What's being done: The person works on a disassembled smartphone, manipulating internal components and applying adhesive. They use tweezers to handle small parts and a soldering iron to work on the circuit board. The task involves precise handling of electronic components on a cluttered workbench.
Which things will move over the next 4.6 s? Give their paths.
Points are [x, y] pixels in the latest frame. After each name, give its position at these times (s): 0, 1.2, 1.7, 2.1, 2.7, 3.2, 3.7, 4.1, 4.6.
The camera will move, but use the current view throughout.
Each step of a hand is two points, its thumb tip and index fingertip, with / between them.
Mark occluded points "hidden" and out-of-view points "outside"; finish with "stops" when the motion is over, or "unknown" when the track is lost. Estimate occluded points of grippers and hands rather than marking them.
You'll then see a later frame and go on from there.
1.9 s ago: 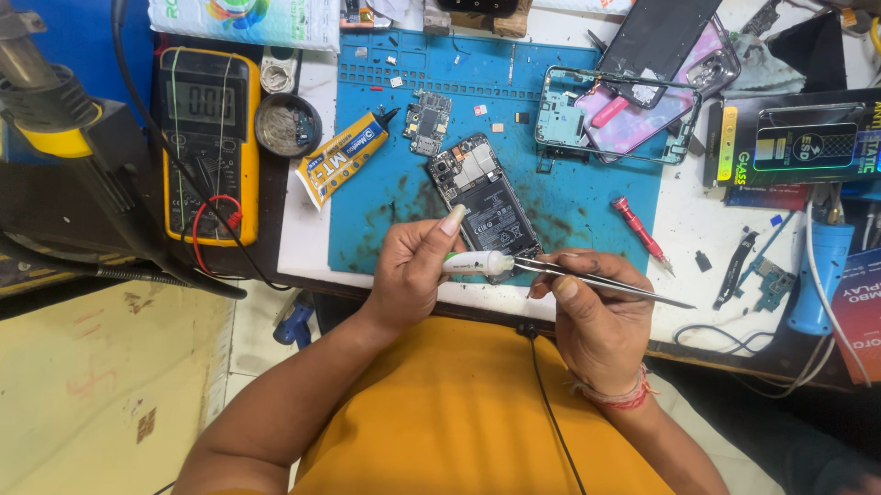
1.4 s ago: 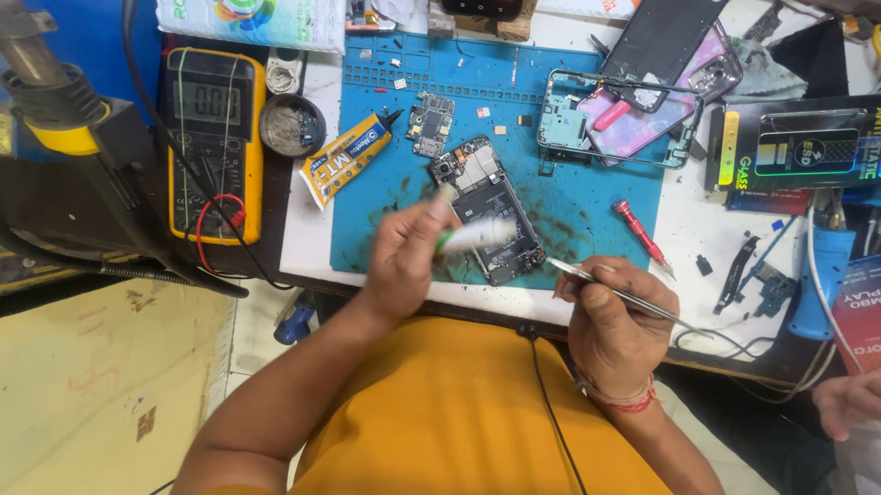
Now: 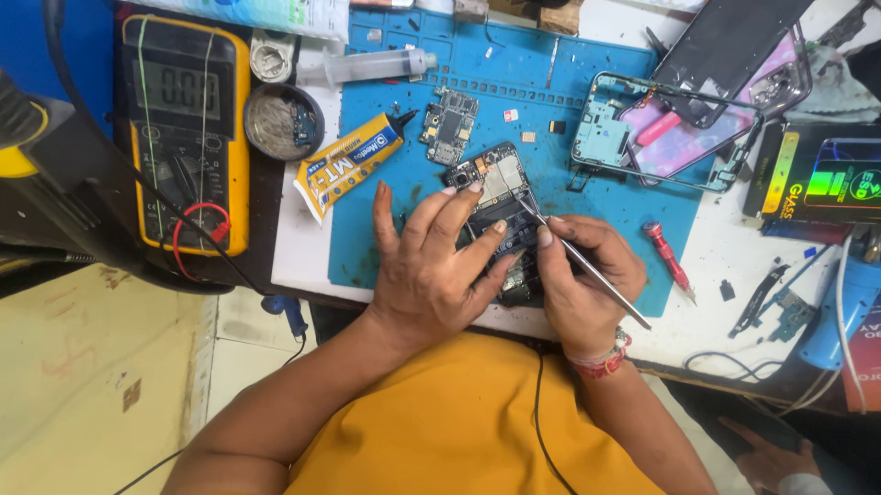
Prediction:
metal tweezers: [585, 267] [579, 263] [612, 271] [623, 357] [603, 358] [603, 354] [615, 351] [595, 361] [592, 361]
left hand: [510, 261]/[496, 229] [509, 259]/[494, 229] [511, 259]/[495, 230] [527, 315]/[519, 264] [527, 324]/[527, 297] [526, 319]/[527, 295] [525, 322]/[528, 294] [529, 316]/[533, 293] [529, 316]/[532, 292]
right hand: [550, 233]/[556, 226] [539, 227]/[546, 220] [579, 247]/[589, 236] [591, 319]/[603, 315] [575, 318]/[587, 322] [573, 314]/[585, 318] [584, 313]/[601, 313] [565, 326]/[579, 322] [563, 329]/[573, 324]

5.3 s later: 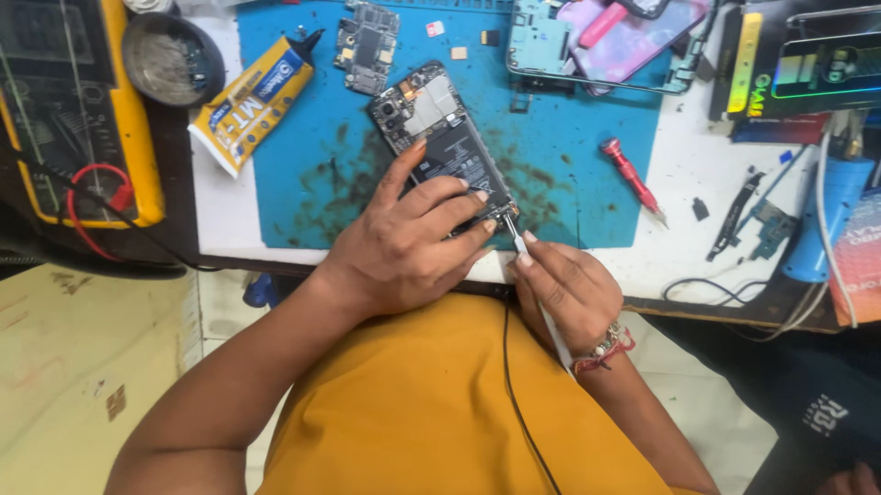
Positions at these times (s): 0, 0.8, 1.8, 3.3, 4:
metal tweezers: [541, 296] [553, 292] [554, 286] [594, 268] [635, 276]
opened smartphone with battery: [445, 147] [445, 147] [445, 147] [456, 170] [429, 186]
left hand: [482, 250]/[486, 228] [482, 257]/[487, 228] [484, 255]/[489, 228] [466, 255]/[489, 152] [478, 242]/[456, 155]
right hand: [516, 262]/[522, 254] [523, 261]/[532, 246] [528, 259]/[538, 244] [567, 237]/[579, 223] [597, 249]/[627, 222]

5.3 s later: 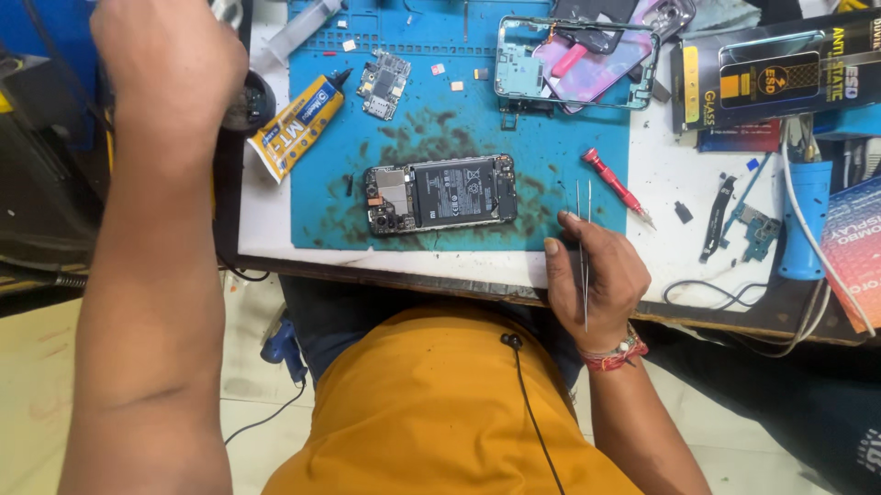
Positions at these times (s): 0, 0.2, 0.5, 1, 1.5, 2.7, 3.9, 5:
metal tweezers: [584, 252] [593, 276] [545, 285] [575, 239] [563, 211] [578, 214] [565, 228] [566, 231]
white magnifying loupe: [224, 14] [329, 111] [494, 266] [513, 211] [502, 147] stops
left hand: [201, 24]/[194, 13] [321, 116]/[308, 89] [497, 290]/[504, 232] [498, 240]/[512, 192] [494, 188]/[492, 146] [496, 196]/[485, 156] stops
right hand: [557, 235]/[570, 217] [567, 243]/[569, 226] [512, 275]/[521, 259] [534, 222]/[556, 202] [539, 206]/[547, 179] [558, 202]/[564, 188] [528, 210]/[539, 194] [531, 214]/[540, 199]

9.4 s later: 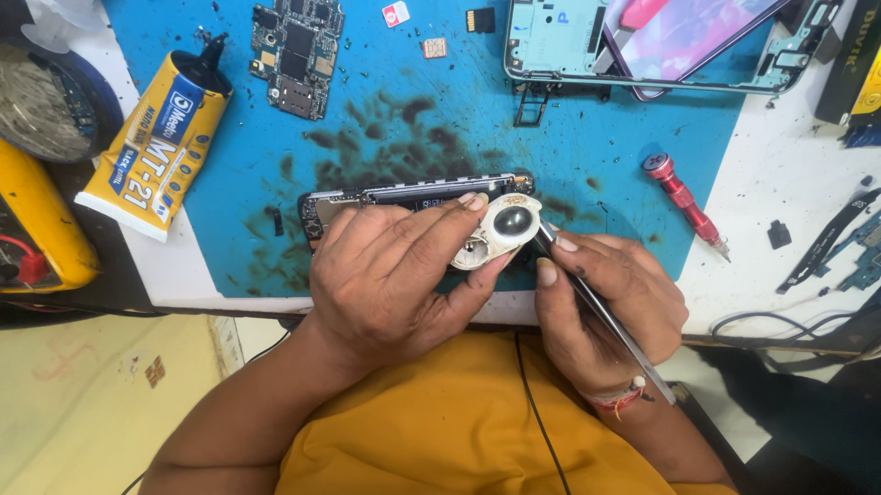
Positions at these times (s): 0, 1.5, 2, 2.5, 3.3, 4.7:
metal tweezers: [603, 311] [549, 429] [39, 477] outside [655, 313] [843, 234]
white magnifying loupe: [497, 231] [366, 90] stops
soldering iron: hidden hidden hidden [658, 344] [707, 260] [876, 221]
left hand: [499, 251]/[477, 197] [410, 360]/[439, 346] [139, 494]/[130, 461] [119, 494]/[102, 473] [492, 297]/[479, 241] [483, 290]/[494, 222]
right hand: [548, 259]/[561, 241] [442, 447]/[484, 399] unknown

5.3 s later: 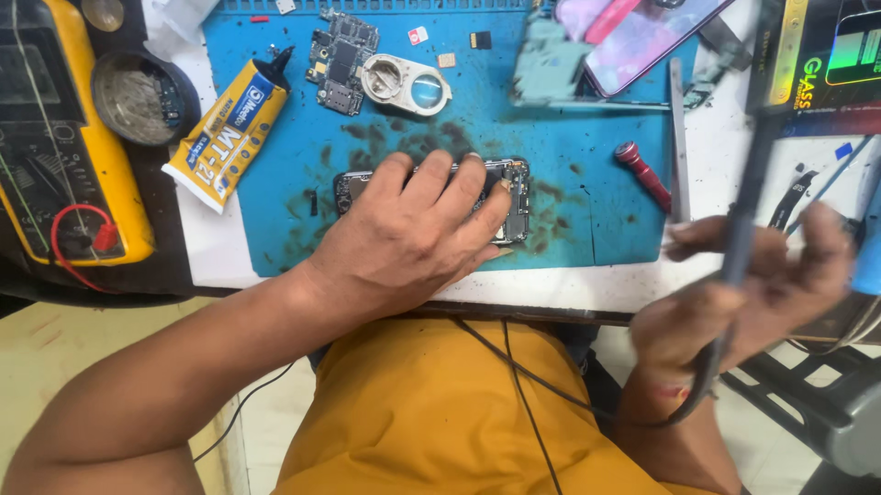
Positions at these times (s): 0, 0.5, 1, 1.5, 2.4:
soldering iron: [745, 213] [659, 179] [619, 268] [600, 301] [602, 297]
black SIM tray: [533, 157] [540, 194] [562, 151] stops
right hand: [704, 281]/[769, 203] [556, 216]/[622, 186] [611, 262]/[637, 233] [561, 257]/[582, 253] [561, 253]/[580, 250]

